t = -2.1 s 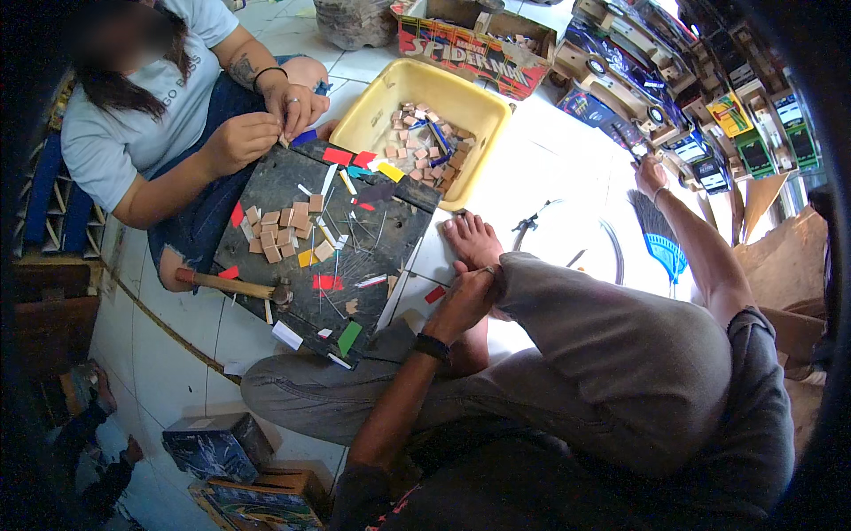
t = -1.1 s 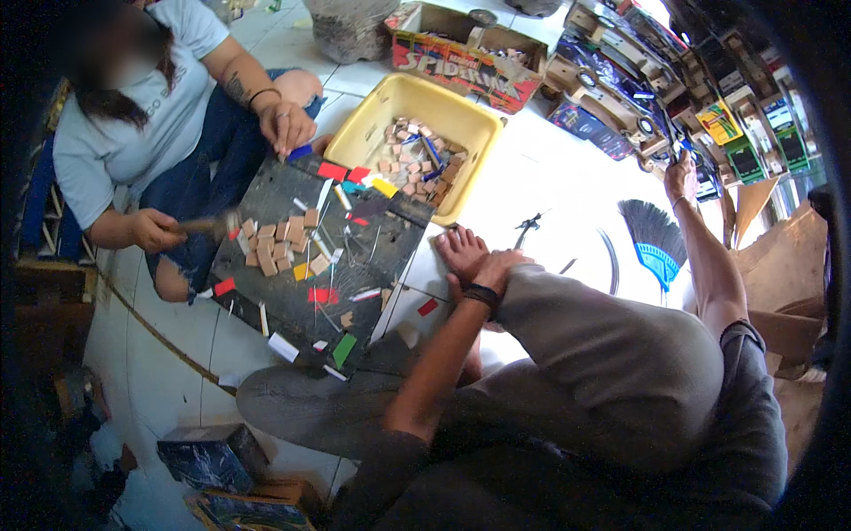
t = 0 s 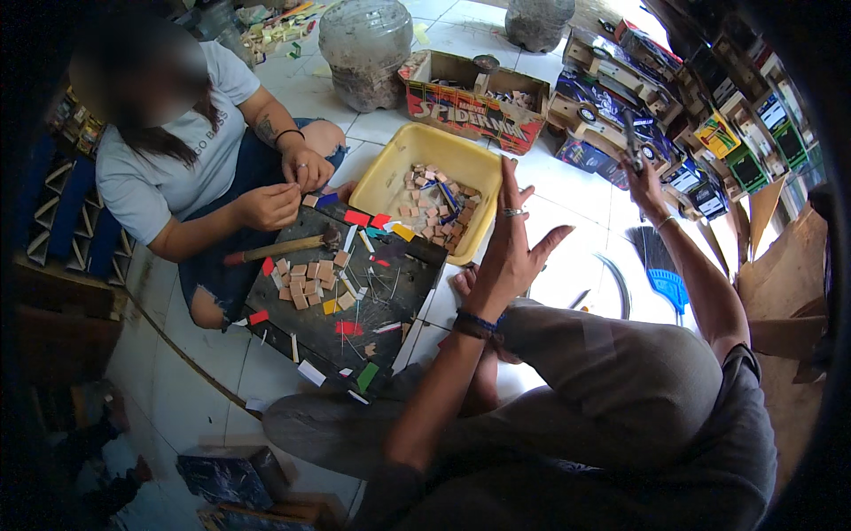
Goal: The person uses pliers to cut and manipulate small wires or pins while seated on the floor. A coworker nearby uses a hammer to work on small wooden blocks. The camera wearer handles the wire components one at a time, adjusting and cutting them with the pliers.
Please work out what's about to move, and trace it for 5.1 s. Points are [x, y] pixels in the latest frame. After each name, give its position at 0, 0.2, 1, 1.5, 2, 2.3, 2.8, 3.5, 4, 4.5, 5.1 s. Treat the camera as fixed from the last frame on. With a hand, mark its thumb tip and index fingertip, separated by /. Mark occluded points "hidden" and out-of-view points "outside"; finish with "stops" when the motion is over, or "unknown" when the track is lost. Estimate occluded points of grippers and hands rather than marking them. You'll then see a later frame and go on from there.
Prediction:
pliers with white handles: [633, 146] [594, 164] [517, 199] [431, 306] [424, 315] [423, 315] [432, 320] [424, 325] [410, 312] [424, 286] [417, 312]
long thin metal wire: hidden hidden [424, 353] [443, 368] [449, 370] [450, 371] hidden hidden [425, 348] [394, 344] [414, 394]
left hand: [562, 224]/[524, 170] [552, 241]/[547, 187] [394, 319]/[397, 291] [407, 339]/[429, 331] [407, 339]/[430, 330] [408, 337]/[428, 329] [408, 340]/[429, 336] [397, 351]/[421, 340] [375, 371]/[403, 339] [320, 376]/[335, 334] [381, 420]/[374, 395]
right hand: [623, 159]/[625, 158] [590, 175]/[595, 178] [525, 231]/[528, 231] [462, 323]/[450, 305] [452, 331]/[446, 315] [450, 330]/[448, 313] [454, 338]/[461, 315] [446, 342]/[448, 315] [426, 331]/[446, 325] [442, 337]/[452, 326] [445, 350]/[438, 348]

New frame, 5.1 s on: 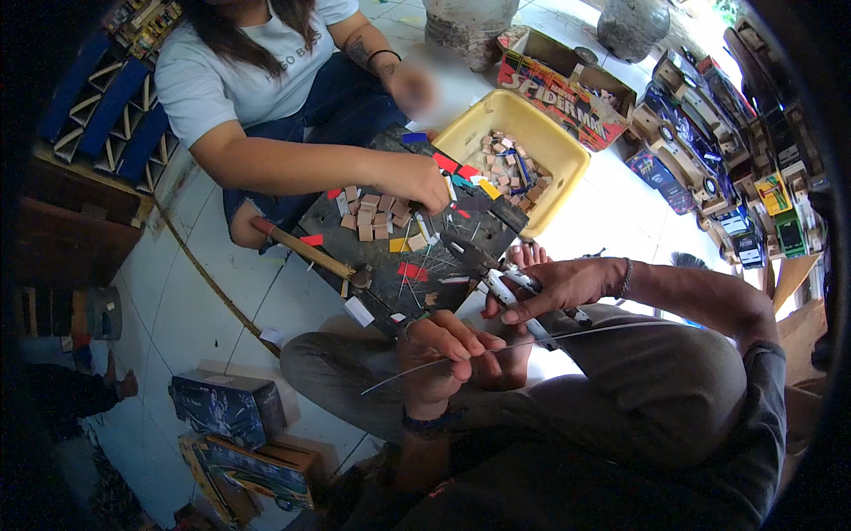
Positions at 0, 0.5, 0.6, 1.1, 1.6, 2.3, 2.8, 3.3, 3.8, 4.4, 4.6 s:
pliers with white handles: [489, 271] [507, 230] [511, 226] [496, 226] [504, 267] [500, 263] [504, 265] stops
long thin metal wire: [492, 350] [532, 332] [530, 316] [527, 312] [533, 325] stops
left hand: [451, 373]/[446, 345] [348, 292]/[366, 262] [353, 283]/[372, 248] [470, 279]/[484, 266] [489, 282]/[502, 285] [490, 282]/[503, 285] [491, 283]/[504, 286] [490, 285]/[504, 289] stops
right hand: [512, 314]/[499, 312] [534, 264]/[519, 247] [536, 257]/[523, 237] [525, 245]/[507, 216] [529, 286]/[519, 262] [529, 282]/[510, 259] [529, 284]/[512, 258] [546, 291]/[515, 255] [538, 292]/[522, 273] [539, 283]/[536, 275] [540, 284]/[536, 276]

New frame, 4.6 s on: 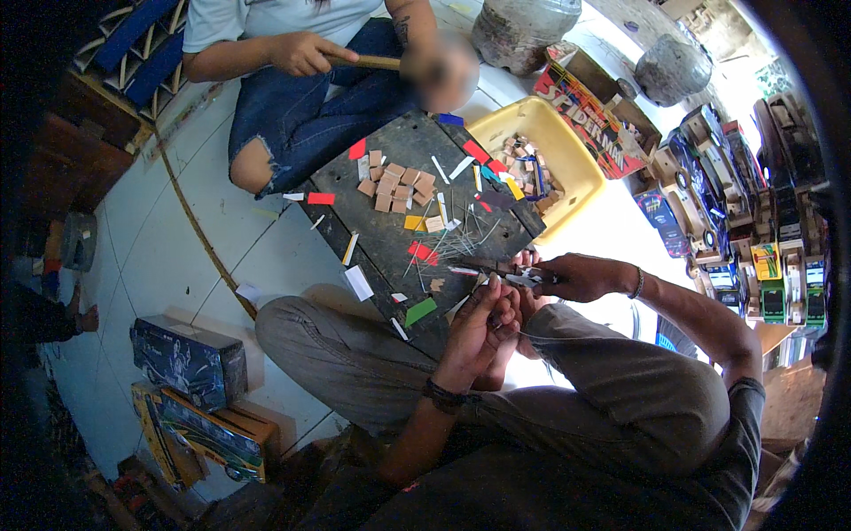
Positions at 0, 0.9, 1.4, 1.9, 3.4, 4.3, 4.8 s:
pliers with white handles: [511, 272] [504, 278] [523, 269] [568, 211] [750, 334] [509, 267] [508, 270]
long thin metal wire: [532, 335] [529, 337] [509, 312] [474, 271] [442, 385] [496, 377] [504, 380]
left hand: [488, 283]/[506, 292] [487, 285]/[506, 293] [477, 288]/[499, 290] [380, 250]/[381, 230] [393, 234]/[405, 216] [492, 294]/[486, 268] [495, 296]/[488, 267]
right hand: [541, 293]/[536, 284] [525, 301]/[528, 289] [539, 300]/[545, 298] [571, 298]/[564, 292] [707, 374]/[685, 343] [536, 298]/[529, 286] [535, 301]/[525, 275]

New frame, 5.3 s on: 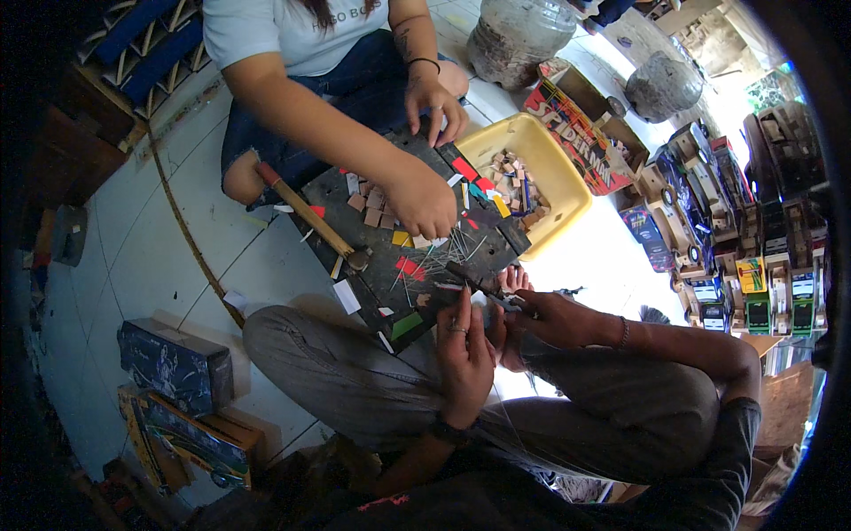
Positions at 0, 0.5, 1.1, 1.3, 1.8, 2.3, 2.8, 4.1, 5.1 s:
pliers with white handles: [492, 292] [485, 296] [487, 280] [483, 292] [474, 305] [465, 308] [495, 282] [479, 289] [471, 293]
long thin metal wire: [495, 389] [499, 392] [487, 380] [491, 381] [497, 376] [495, 378] [466, 377] [477, 389] [481, 394]
left hand: [477, 315]/[471, 286] [470, 319]/[462, 293] [454, 306]/[441, 286] [453, 303]/[437, 279] [417, 284]/[427, 284] [426, 293]/[426, 282] [441, 297]/[441, 274] [459, 301]/[462, 286] [456, 306]/[457, 293]
right hand: [515, 321]/[511, 302] [501, 330]/[504, 318] [500, 326]/[504, 317] [492, 358]/[500, 335] [484, 367]/[488, 357] [480, 363]/[482, 350] [509, 313]/[514, 313] [500, 323]/[503, 300] [484, 329]/[492, 302]

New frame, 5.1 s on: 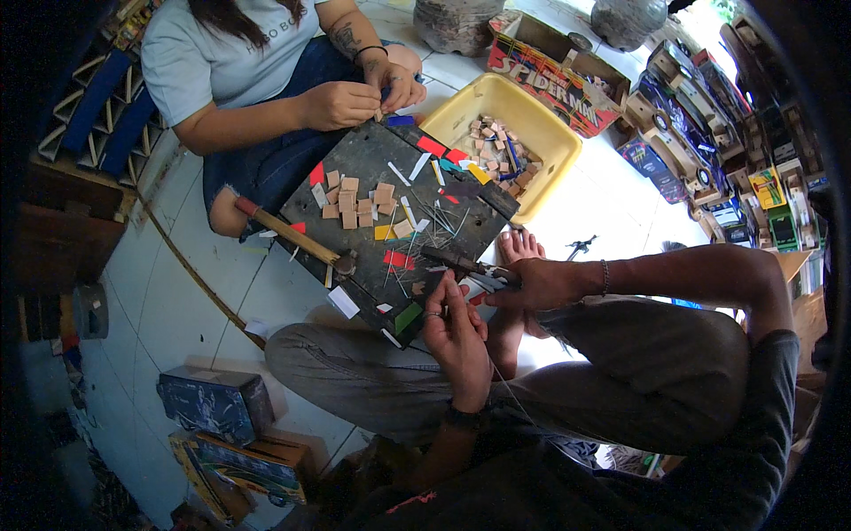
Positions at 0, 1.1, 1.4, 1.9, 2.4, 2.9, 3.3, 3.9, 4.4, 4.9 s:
pliers with white handles: [475, 269] [452, 300] [456, 266] [471, 268] [471, 267] [470, 268] [460, 274] [450, 309] [464, 261] [482, 262]
long thin metal wire: [499, 373] [502, 373] [500, 367] [485, 369] [486, 367] [487, 368] [515, 368] [497, 373] [511, 358] [501, 363]
left hand: [452, 288]/[454, 273] [442, 285]/[434, 267] [444, 284]/[432, 266] [438, 281]/[424, 278] [448, 279]/[432, 282] [446, 280]/[434, 283] [442, 284]/[430, 285] [428, 282]/[407, 273] [455, 284]/[442, 259] [453, 282]/[443, 262]
right hand: [493, 303]/[500, 273] [477, 347]/[481, 334] [484, 310]/[489, 303] [501, 305]/[509, 293] [499, 303]/[488, 282] [496, 301]/[494, 290] [482, 304]/[495, 296] [481, 361]/[492, 343] [491, 300]/[484, 274] [510, 294]/[509, 281]

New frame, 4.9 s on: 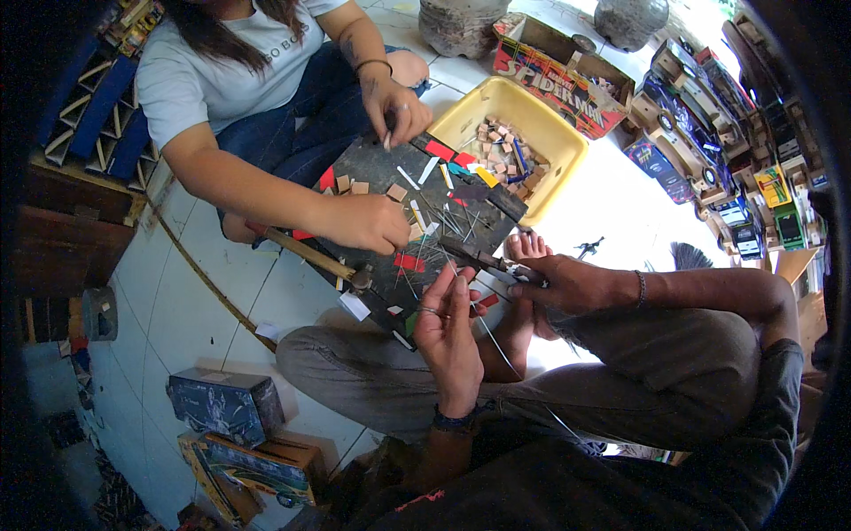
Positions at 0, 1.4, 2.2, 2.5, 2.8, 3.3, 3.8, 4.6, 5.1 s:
pliers with white handles: [491, 264] [482, 266] [479, 270] [476, 271] [469, 261] [482, 276] [497, 297] [490, 287] [509, 266]
long thin metal wire: [509, 364] [512, 368] [520, 367] [519, 366] [518, 370] [504, 364] [504, 361] [514, 370] [532, 369]
left hand: [462, 285]/[452, 265] [462, 286]/[457, 269] [466, 287]/[456, 272] [460, 288]/[452, 275] [453, 289]/[445, 274] [436, 286]/[428, 270] [428, 284]/[417, 261] [433, 282]/[423, 264] [481, 291]/[486, 269]
right hand: [519, 295]/[518, 283] [511, 296]/[511, 281] [495, 307]/[505, 287] [492, 300]/[511, 267] [483, 287]/[498, 281] [508, 305]/[520, 311] [527, 324]/[532, 318] [519, 304]/[517, 282] [534, 288]/[523, 266]

